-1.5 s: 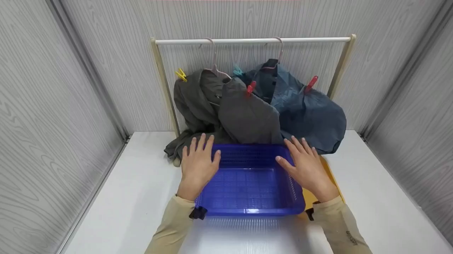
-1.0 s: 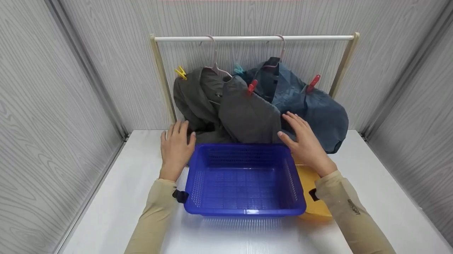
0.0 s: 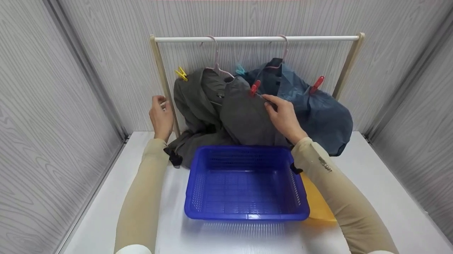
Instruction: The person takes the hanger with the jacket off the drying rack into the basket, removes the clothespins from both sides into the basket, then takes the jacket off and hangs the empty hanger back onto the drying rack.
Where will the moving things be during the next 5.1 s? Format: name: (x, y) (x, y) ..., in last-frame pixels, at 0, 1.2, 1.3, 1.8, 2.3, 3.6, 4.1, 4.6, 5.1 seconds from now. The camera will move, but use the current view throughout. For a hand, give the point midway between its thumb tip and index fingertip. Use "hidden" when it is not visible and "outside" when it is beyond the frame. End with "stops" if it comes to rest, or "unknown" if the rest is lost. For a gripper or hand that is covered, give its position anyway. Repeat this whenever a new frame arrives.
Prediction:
dark gray jacket: (225, 113) (230, 113) (231, 115) (230, 125) (233, 139) (231, 146) (232, 148) (231, 154) (232, 154)
pink wire hanger: (217, 69) (230, 63) (232, 66) (241, 86) (245, 113) (245, 129) (244, 137) stops
red clothespin: (255, 88) (271, 81) (273, 83) (286, 104) (290, 127) (288, 141) (291, 147) stops
yellow clothespin: (182, 74) (184, 68) (184, 72) (188, 95) (192, 124) (193, 138) (190, 144) (191, 151) (192, 152)
left hand: (166, 96) (165, 96) (165, 96) (165, 97) (166, 96) (187, 140) (186, 144) (184, 154) (186, 155)
right hand: (260, 96) (275, 89) (277, 92) (290, 111) (294, 133) (295, 148) (303, 153) (305, 156) (305, 156)

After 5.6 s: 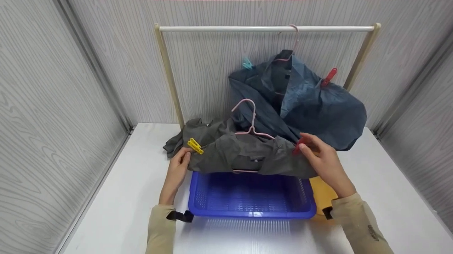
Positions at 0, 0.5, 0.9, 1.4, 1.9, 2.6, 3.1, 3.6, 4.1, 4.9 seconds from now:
dark gray jacket: (237, 149) (237, 150) (238, 150) (238, 150) (238, 150) (237, 149) (233, 150) (252, 149) (247, 149) (247, 149)
red clothespin: (299, 145) (301, 147) (320, 151) (342, 177) (335, 188) (330, 196) stops
right hand: (296, 137) (300, 139) (320, 143) (336, 172) (331, 179) (307, 159) (238, 140) (193, 140) (183, 146) (190, 145)

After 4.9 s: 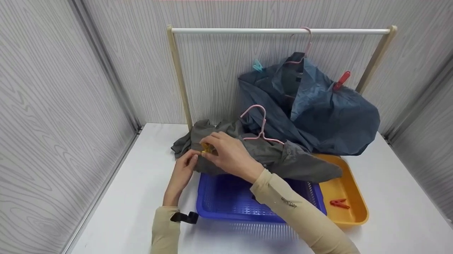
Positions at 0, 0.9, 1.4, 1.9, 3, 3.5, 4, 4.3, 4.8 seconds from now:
dark gray jacket: (256, 152) (246, 152) stops
yellow clothespin: (207, 147) (268, 160) (340, 160) (359, 177) (327, 193) stops
right hand: (199, 146) (265, 157) (339, 155) (353, 169) (329, 163) (331, 163) (334, 161) (335, 159) (333, 157)

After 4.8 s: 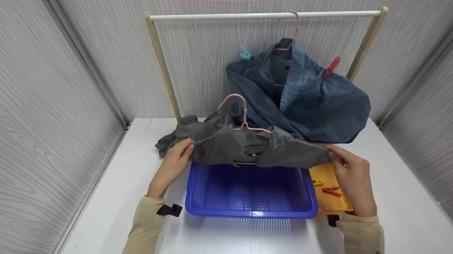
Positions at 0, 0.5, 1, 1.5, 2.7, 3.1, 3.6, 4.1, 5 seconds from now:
pink wire hanger: (245, 126) (245, 126) (246, 126) (256, 128) (255, 132) (251, 130) (249, 129) (249, 130) (252, 122)
left hand: (193, 145) (203, 139) (218, 137) (228, 139) (225, 141) (222, 140) (222, 140) (195, 146) (190, 140)
right hand: (324, 146) (323, 146) (322, 148) (308, 144) (302, 149) (311, 148) (315, 147) (319, 147) (320, 143)

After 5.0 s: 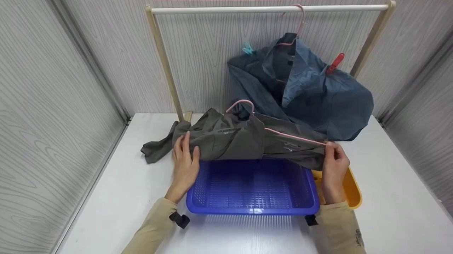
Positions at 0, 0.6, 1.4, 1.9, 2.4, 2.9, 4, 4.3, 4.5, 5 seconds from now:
dark gray jacket: (237, 140) (239, 139) (234, 137) (232, 139) (236, 141) (238, 142) (239, 146) (238, 148) (237, 148) (234, 149)
pink wire hanger: (253, 119) (253, 114) (246, 111) (242, 111) (250, 114) (259, 116) (280, 131) (275, 134) (272, 136) (268, 143)
left hand: (190, 135) (187, 140) (184, 138) (182, 138) (185, 139) (187, 140) (210, 138) (216, 143) (215, 147) (199, 146)
right hand: (323, 140) (329, 139) (312, 144) (284, 159) (259, 183) (264, 175) (298, 147) (296, 149) (293, 150) (292, 150)

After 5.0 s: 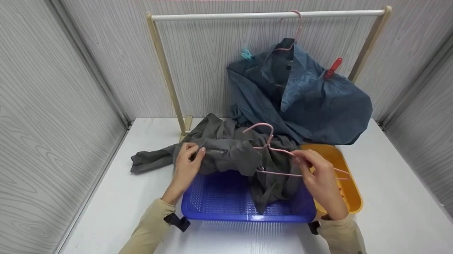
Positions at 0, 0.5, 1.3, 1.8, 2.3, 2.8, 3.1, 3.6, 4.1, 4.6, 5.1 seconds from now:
pink wire hanger: (268, 147) (279, 141) (272, 143) (276, 141) (284, 140) (286, 142) (283, 142) (286, 142) (300, 140) (320, 134) (314, 134)
left hand: (199, 150) (192, 144) (200, 153) (201, 152) (204, 151) (207, 153) (214, 158) (209, 158) (211, 155) (226, 169) (215, 158)
right hand: (291, 154) (300, 149) (295, 151) (298, 149) (305, 148) (308, 147) (306, 148) (310, 147) (325, 147) (345, 145) (338, 145)

